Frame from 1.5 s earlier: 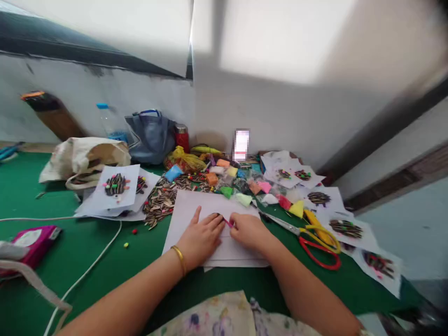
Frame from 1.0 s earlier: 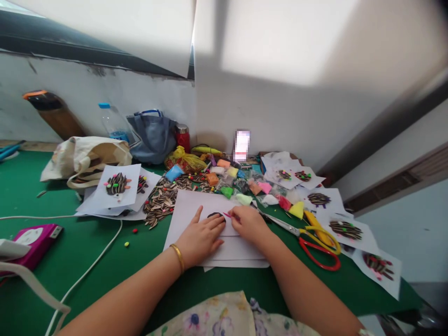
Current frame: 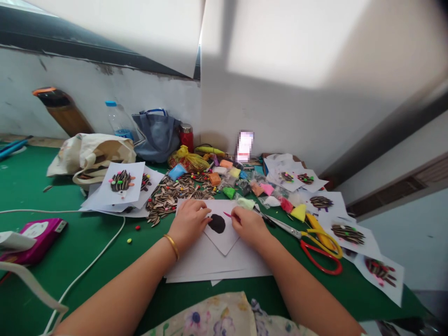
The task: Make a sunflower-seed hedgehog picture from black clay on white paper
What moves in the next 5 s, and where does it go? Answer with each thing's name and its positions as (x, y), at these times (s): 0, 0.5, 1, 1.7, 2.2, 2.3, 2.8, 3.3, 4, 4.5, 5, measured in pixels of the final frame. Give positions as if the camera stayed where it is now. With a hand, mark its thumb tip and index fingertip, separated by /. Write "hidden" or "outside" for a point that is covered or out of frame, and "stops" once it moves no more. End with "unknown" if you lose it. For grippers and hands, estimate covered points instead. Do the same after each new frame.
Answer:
pink plastic clay tool: (229, 216) (226, 215) (215, 215) (215, 212) (214, 214) (213, 215) (213, 214) (223, 208) (223, 214) (227, 217) (233, 213)
left hand: (210, 219)/(212, 214) (229, 255)/(226, 228) (230, 256)/(225, 229) (230, 256)/(226, 229) (230, 257)/(224, 229) (230, 256)/(224, 229) (229, 256)/(224, 228) (229, 255)/(226, 226) (229, 256)/(225, 224) (230, 255)/(227, 225) (230, 251)/(229, 221)
right hand: (234, 218)/(233, 219) (231, 217)/(228, 218) (221, 218)/(215, 217) (220, 214)/(215, 213) (220, 216)/(215, 215) (220, 217)/(215, 216) (220, 216)/(216, 216) (228, 210)/(223, 209) (227, 216)/(223, 215) (231, 219)/(228, 219) (237, 218)/(234, 216)

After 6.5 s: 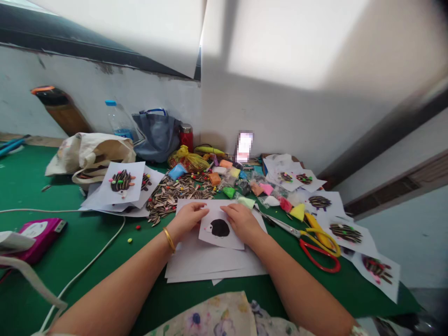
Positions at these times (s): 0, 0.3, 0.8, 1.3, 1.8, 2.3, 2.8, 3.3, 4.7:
small white card with black clay hedgehog: (221, 228) (215, 222) stops
left hand: (211, 211)/(210, 208) (201, 210)/(203, 209) (204, 214)/(207, 213) (205, 215)/(207, 216) (204, 215)/(207, 216) (204, 215)/(207, 216) (203, 215)/(207, 216) (203, 215)/(206, 216) (203, 215)/(210, 216)
right hand: (230, 218)/(220, 208) (239, 210)/(229, 201) (226, 226)/(213, 219) (227, 223)/(215, 214) (223, 223)/(212, 216) (214, 224)/(206, 220) (217, 228)/(208, 225) (218, 232)/(208, 228) (233, 226)/(220, 220)

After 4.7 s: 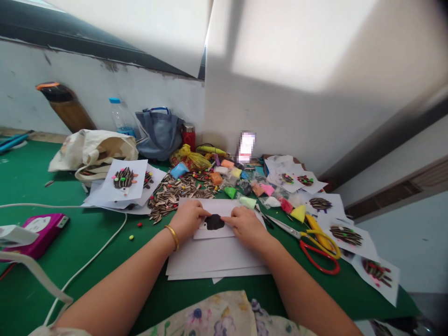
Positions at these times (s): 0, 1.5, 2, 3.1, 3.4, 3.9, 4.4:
left hand: (204, 214)/(211, 215) (201, 210)/(206, 205) (202, 213)/(205, 208) (204, 214)/(204, 209) (203, 214)/(203, 211) (198, 213)/(197, 216) (202, 209)/(199, 210)
right hand: (234, 225)/(221, 219) (242, 214)/(240, 212) (250, 212)/(248, 213) (251, 216)/(251, 221) (253, 222)/(252, 223) (254, 211)/(254, 216) (260, 182)/(264, 183)

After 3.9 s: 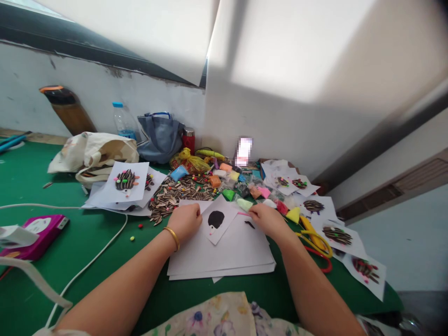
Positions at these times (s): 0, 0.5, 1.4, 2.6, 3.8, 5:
small clear bag of brown clay: hidden (258, 185) (218, 215) stops
left hand: (198, 215)/(197, 218) (203, 210)/(199, 211) (214, 213)/(217, 213) (217, 218)/(215, 219) (219, 219)/(215, 225) (213, 210)/(211, 213)
right hand: (251, 212)/(252, 217) (257, 185)/(261, 186) (224, 218)/(219, 213) (221, 218)/(217, 217) (221, 220)/(220, 220) (221, 218)/(222, 215)

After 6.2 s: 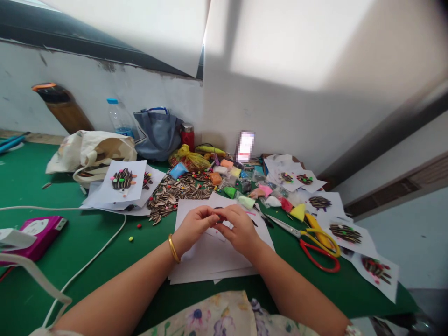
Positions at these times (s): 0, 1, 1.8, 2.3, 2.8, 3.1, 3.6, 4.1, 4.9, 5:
small white card with black clay hedgehog: (217, 205) (215, 214) stops
small piece of brown clay: (218, 219) (232, 218) (232, 223) (233, 227) (232, 232) (235, 233) (235, 229) (234, 225) stops
left hand: (222, 217)/(219, 220) (209, 230)/(215, 204) (230, 261)/(231, 252) stops
right hand: (215, 225)/(212, 215) (234, 220)/(233, 219) (243, 237)/(232, 223) (245, 235)/(235, 227) (243, 241)/(229, 230) (241, 240)/(232, 233) (243, 241)/(233, 234) (244, 237)/(235, 225) (240, 238)/(232, 228) (241, 234)/(235, 223)

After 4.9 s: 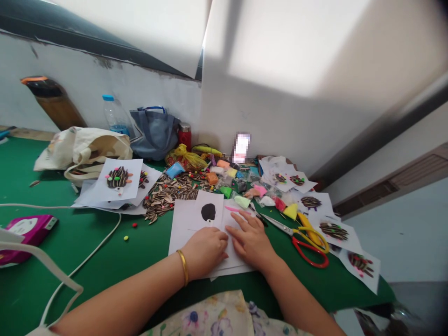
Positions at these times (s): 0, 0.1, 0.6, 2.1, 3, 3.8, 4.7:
right hand: (235, 236)/(228, 226) (236, 233)/(231, 222) (236, 230)/(233, 217) (232, 235)/(228, 221) (233, 236)/(228, 221) (235, 220)/(233, 220) (239, 213)/(236, 209)

